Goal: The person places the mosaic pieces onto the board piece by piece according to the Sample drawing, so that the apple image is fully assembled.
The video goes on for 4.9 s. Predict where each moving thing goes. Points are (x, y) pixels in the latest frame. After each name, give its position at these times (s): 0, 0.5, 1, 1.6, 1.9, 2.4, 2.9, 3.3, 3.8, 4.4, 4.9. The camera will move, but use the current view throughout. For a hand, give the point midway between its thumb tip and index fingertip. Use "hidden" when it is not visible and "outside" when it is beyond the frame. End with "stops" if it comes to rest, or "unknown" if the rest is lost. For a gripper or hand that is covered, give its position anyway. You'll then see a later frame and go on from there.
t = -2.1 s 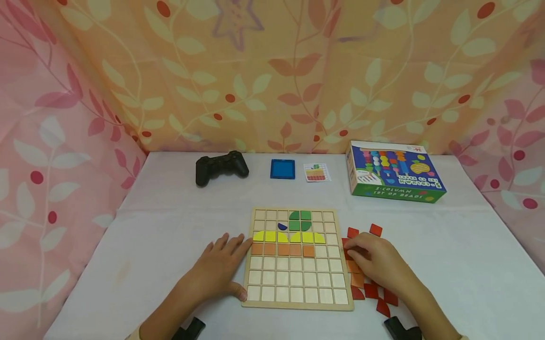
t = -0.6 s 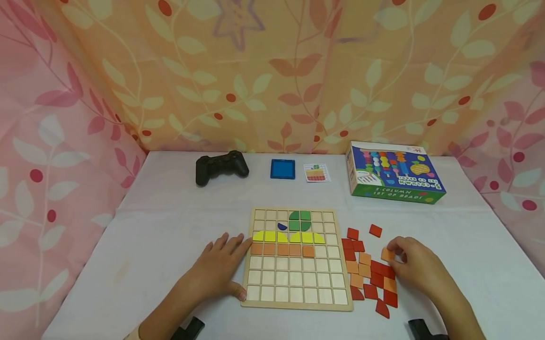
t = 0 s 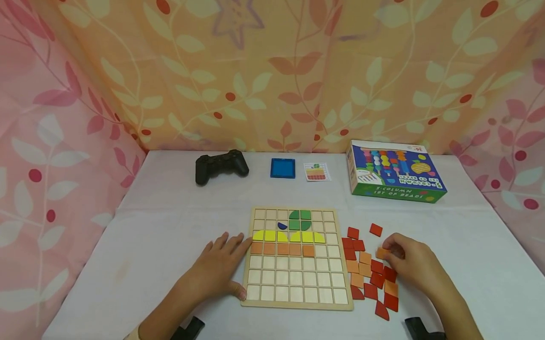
orange square tile: (383, 253) (353, 248) (321, 248) stops
orange square tile: hidden hidden (400, 268) (400, 267) (400, 267) (398, 263) (401, 267) (382, 261) (368, 262) (359, 262) (357, 262)
right hand: (383, 256) (352, 249) (321, 250) (359, 262) (397, 269) (397, 267) (398, 268) (381, 261) (366, 263) (359, 264) (355, 263)

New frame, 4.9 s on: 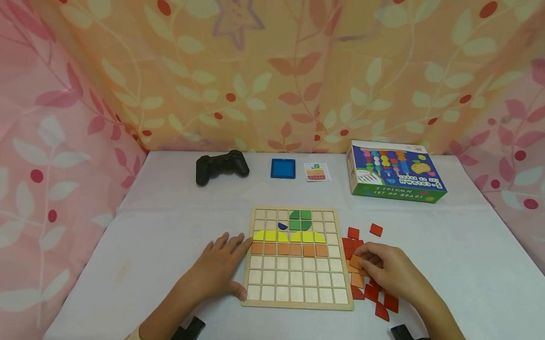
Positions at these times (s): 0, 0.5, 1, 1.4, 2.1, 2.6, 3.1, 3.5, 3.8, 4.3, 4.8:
orange square tile: (357, 262) (355, 261) (355, 261) (356, 260) (293, 263) (254, 257) (256, 262) stops
right hand: (355, 263) (355, 262) (354, 261) (355, 260) (291, 264) (254, 260) (286, 270) (347, 277) (354, 282) (353, 275) (354, 274)

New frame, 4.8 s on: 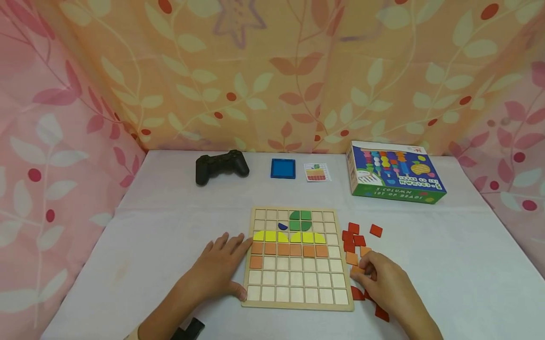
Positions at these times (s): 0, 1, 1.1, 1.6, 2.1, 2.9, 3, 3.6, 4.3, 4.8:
orange square tile: (356, 272) (311, 264) (302, 265) (268, 263) stops
right hand: (355, 275) (312, 264) (303, 264) (269, 264) (266, 264) (315, 258) (328, 256) (348, 264) stops

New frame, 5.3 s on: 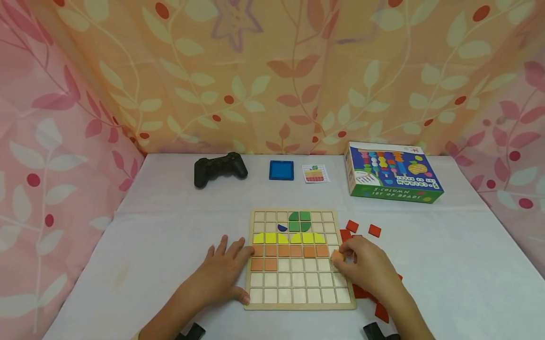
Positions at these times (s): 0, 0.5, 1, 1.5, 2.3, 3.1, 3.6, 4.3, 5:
orange square tile: (337, 257) (290, 262) (283, 264) stops
orange square tile: (365, 252) (365, 252) (365, 252) (368, 251) (371, 250) (328, 255) (298, 264) stops
right hand: (335, 261) (287, 268) (283, 271) (349, 264) (371, 256) (327, 258) (294, 269) (360, 267) (376, 272)

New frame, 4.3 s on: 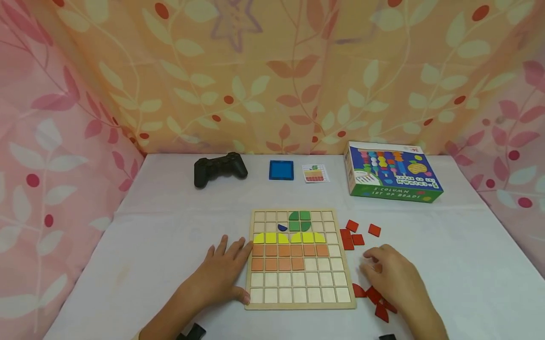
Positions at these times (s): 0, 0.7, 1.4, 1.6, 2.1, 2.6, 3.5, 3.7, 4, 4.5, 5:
orange square tile: (375, 267) (375, 267) (348, 262) (333, 263) (307, 264) stops
orange square tile: (396, 292) (396, 292) (396, 292) (396, 292) (396, 292) (390, 283) (382, 271) (374, 262) (375, 259) (332, 265) (327, 261)
right hand: (360, 267) (376, 271) (347, 268) (332, 268) (304, 272) (384, 275) (374, 278) (367, 268) (364, 263) (325, 270) (318, 268)

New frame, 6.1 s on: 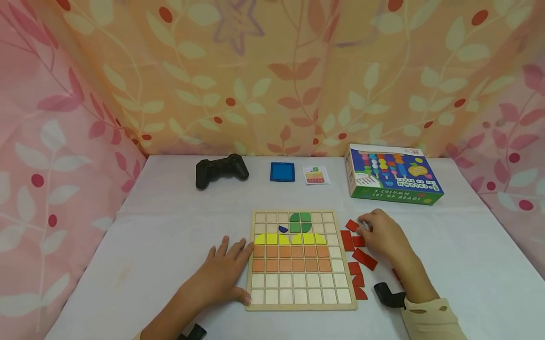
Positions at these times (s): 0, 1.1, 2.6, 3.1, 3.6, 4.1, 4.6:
red square tile: (353, 226) (312, 245) (257, 280) stops
red square tile: (375, 231) (375, 231) (375, 231) (374, 233) (366, 231) (317, 248) hidden
right hand: (357, 229) (311, 249) (310, 255) (372, 239) (362, 238) (312, 253) (260, 286)

